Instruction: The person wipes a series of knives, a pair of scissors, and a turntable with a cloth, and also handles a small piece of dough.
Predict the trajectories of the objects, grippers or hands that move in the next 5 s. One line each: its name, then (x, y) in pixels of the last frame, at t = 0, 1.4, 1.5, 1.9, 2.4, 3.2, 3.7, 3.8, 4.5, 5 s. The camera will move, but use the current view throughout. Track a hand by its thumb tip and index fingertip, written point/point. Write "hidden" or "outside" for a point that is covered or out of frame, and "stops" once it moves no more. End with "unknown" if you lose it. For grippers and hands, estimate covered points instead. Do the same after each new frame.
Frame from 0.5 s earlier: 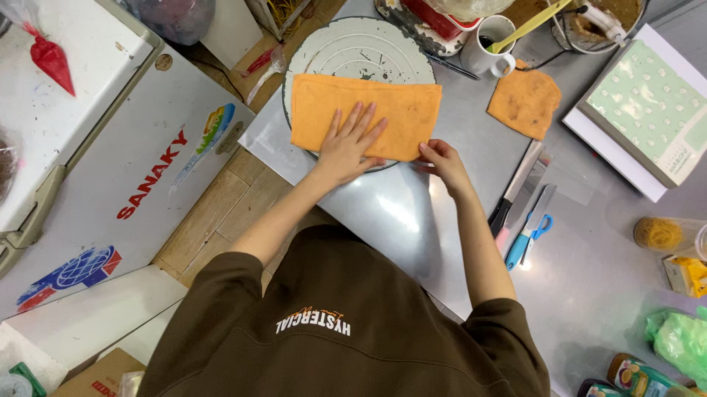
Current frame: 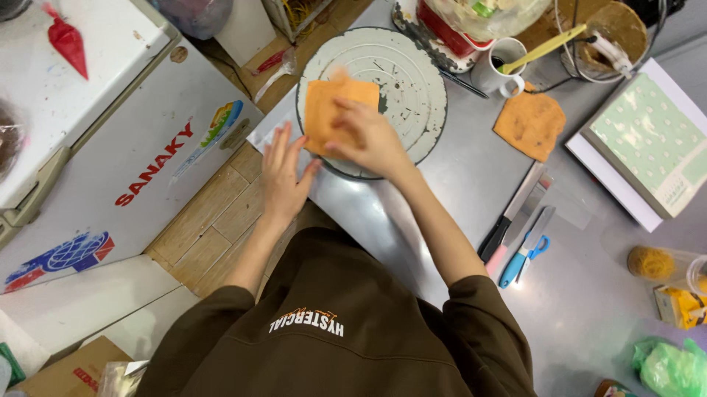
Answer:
large orange cloth: (340, 112) (603, 118) (567, 102) (528, 106) stops
black pen: (463, 84) (463, 84) (463, 84) (463, 84) (460, 127) (295, 254) (204, 388) outside outside outside
left hand: (320, 163)/(305, 138) (403, 218)/(433, 203) (396, 207)/(423, 193) (386, 206)/(402, 187) (382, 202)/(395, 185) (291, 251)/(272, 229) outside outside outside outside
right hand: (338, 144)/(350, 126) (602, 136)/(608, 112) (565, 113)/(585, 97) (456, 115)/(461, 95) (458, 126)/(464, 114) (323, 250)/(310, 236) (231, 355)/(207, 358) (231, 377)/(210, 383) outside outside

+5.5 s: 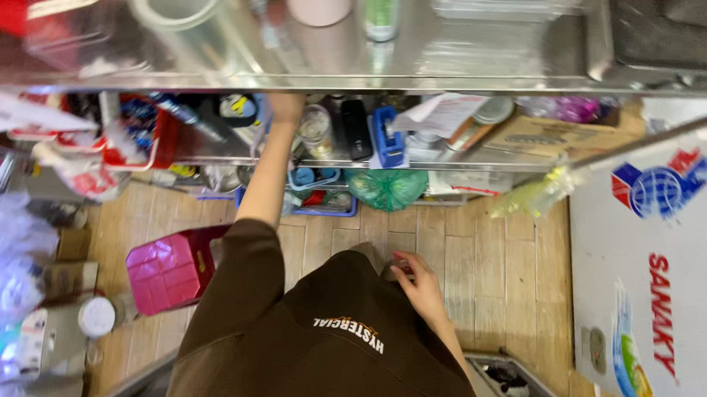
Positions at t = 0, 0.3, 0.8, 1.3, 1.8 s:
left hand: (305, 76)/(294, 62) (378, 190)/(376, 176) (452, 336)/(472, 330) (616, 375)/(638, 378) outside
right hand: (394, 268)/(396, 251) (398, 270)/(403, 254) (472, 326)/(499, 312) outside outside

